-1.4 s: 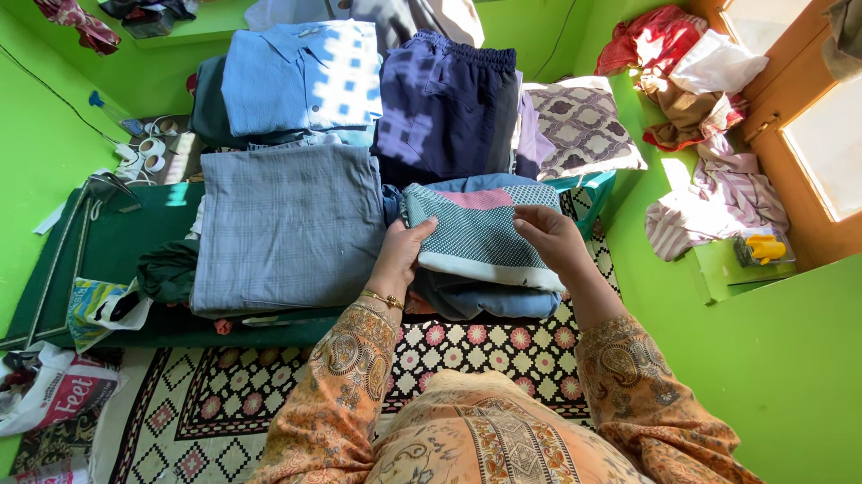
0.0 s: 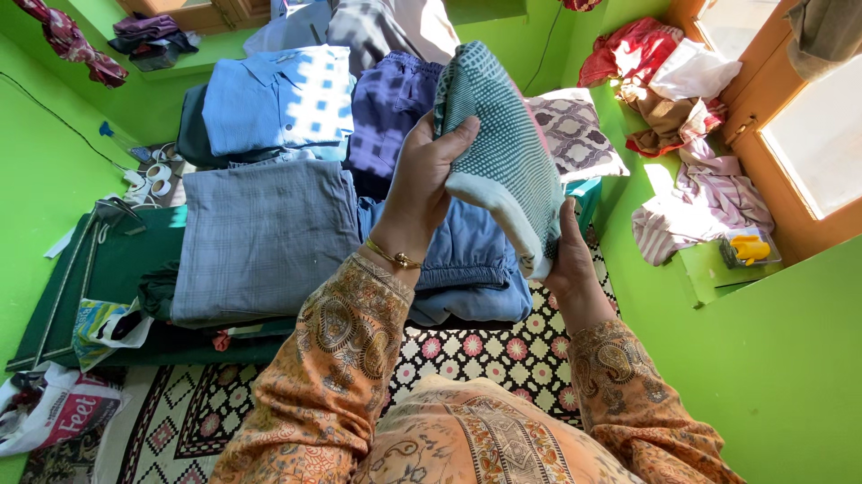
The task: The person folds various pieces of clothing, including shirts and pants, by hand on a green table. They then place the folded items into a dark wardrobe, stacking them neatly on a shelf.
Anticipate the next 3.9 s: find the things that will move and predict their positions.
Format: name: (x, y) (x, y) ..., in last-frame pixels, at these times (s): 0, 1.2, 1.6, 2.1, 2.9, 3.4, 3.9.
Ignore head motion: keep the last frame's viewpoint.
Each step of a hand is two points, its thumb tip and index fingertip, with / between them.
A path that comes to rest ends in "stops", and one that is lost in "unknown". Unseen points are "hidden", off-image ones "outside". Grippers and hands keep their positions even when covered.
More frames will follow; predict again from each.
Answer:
green dotted cloth with pink patch and white border: (501, 155) (193, 371) outside outside hidden hidden hidden
left hand: (468, 115)/(478, 105) (46, 450)/(47, 430) outside outside unknown
right hand: (569, 201)/(527, 202) (275, 304)/(266, 286) outside outside unknown

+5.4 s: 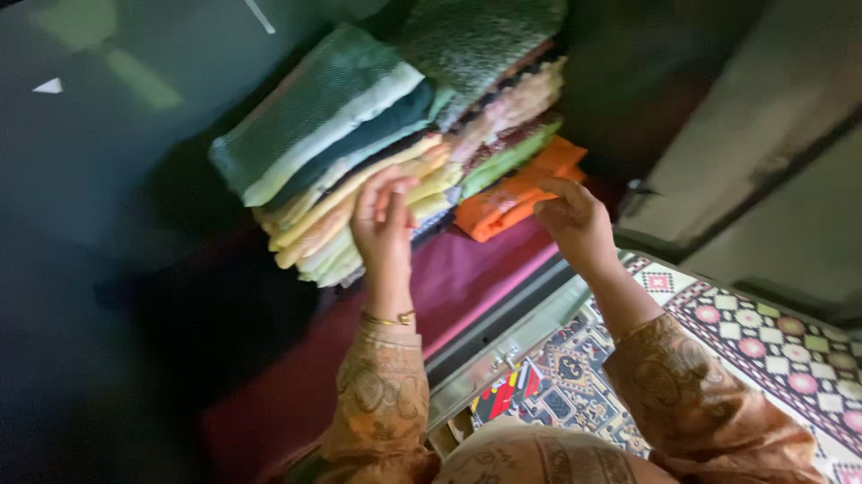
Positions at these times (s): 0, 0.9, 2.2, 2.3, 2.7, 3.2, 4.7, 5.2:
left hand: (400, 185)/(397, 168) outside outside outside outside outside unknown
right hand: (540, 210)/(541, 185) outside outside outside unknown

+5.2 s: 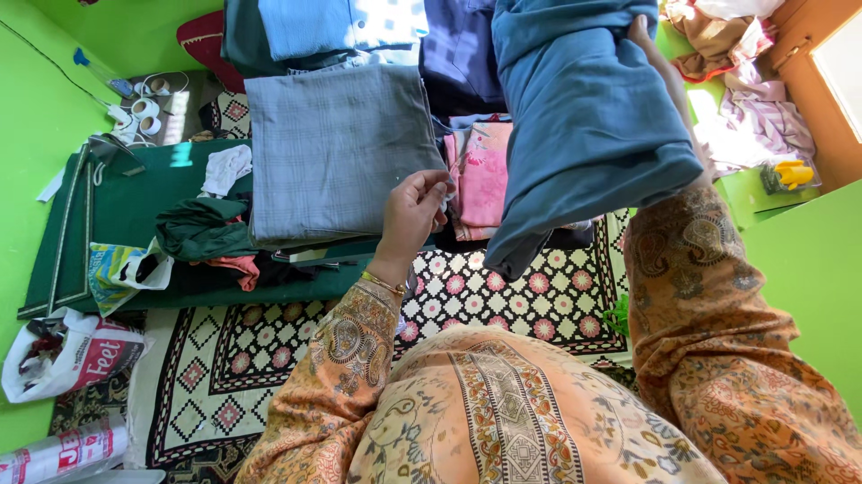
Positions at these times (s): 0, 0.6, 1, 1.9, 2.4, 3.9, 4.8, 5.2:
blue pants with elastic waistband: (590, 121) (401, 99) (244, 122) (305, 102) stops
pink patterned cloth with grey border: (488, 177) (488, 177) (488, 177) (495, 171) (509, 164) (505, 134) (499, 168) (395, 219)
left hand: (442, 186)/(449, 178) (261, 185)/(267, 170) (183, 207)/(157, 178) (406, 192)/(411, 183) (457, 234)/(460, 232) (437, 157)/(479, 165) (452, 180)/(444, 161) (326, 267)/(317, 229)
right hand: (649, 28)/(618, 43) (422, 45)/(383, 34) (274, 57)/(251, 61) (461, 229)/(465, 181) (524, 137)/(519, 128) (514, 165)/(491, 136) (602, 163)/(544, 143) (545, 184)/(456, 149)

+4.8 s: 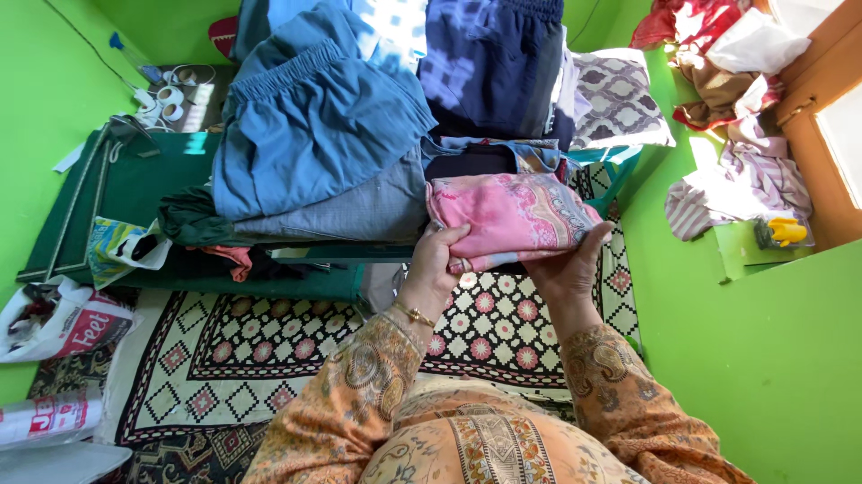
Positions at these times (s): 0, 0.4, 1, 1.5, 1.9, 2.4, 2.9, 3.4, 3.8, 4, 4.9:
pink patterned cloth with grey border: (512, 218) (380, 294) outside outside outside hidden hidden hidden hidden hidden hidden
left hand: (465, 224)/(459, 204) (336, 306)/(332, 267) outside outside outside unknown
right hand: (611, 228)/(557, 198) (552, 252)/(470, 205) (23, 443)/outside outside outside outside unknown

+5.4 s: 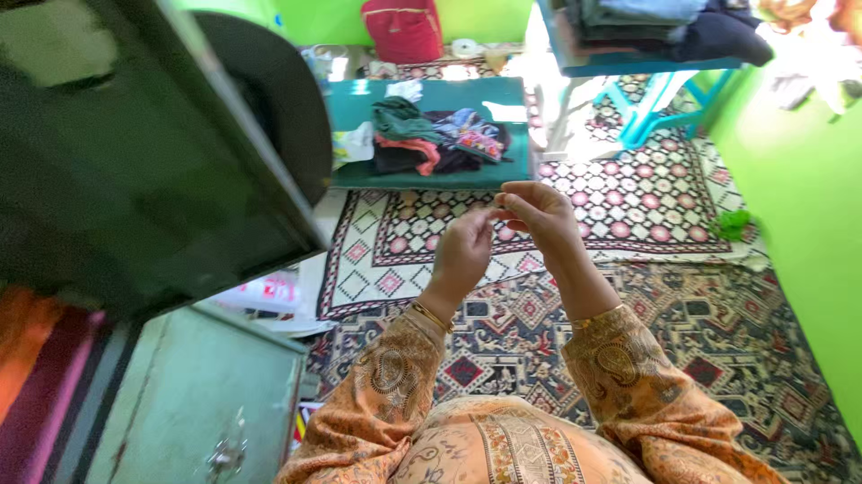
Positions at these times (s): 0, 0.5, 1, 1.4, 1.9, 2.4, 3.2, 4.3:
folded black garment: (714, 36) (714, 36) (714, 36) (714, 36) (714, 36) (714, 36) (728, 20) outside
left hand: (490, 221)/(498, 206) (586, 164)/(593, 153) (597, 70)/(603, 63) (641, 6)/(648, 1) outside outside outside outside
right hand: (509, 195)/(505, 188) (604, 147)/(598, 141) (619, 53)/(614, 48) outside outside (741, 5)/(738, 11) outside outside

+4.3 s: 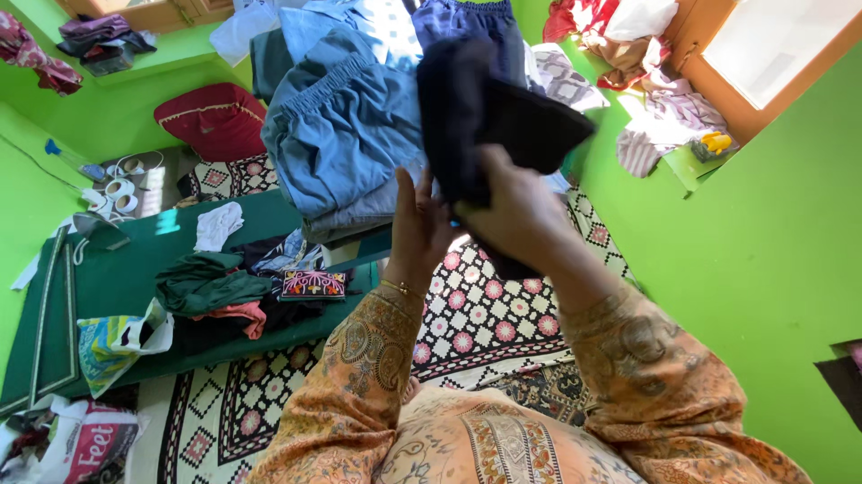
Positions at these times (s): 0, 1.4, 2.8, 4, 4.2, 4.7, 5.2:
folded black garment: (492, 128) outside hidden hidden hidden hidden hidden
left hand: (405, 183)/(437, 168) outside unknown
right hand: (469, 216)/(489, 168) outside unknown

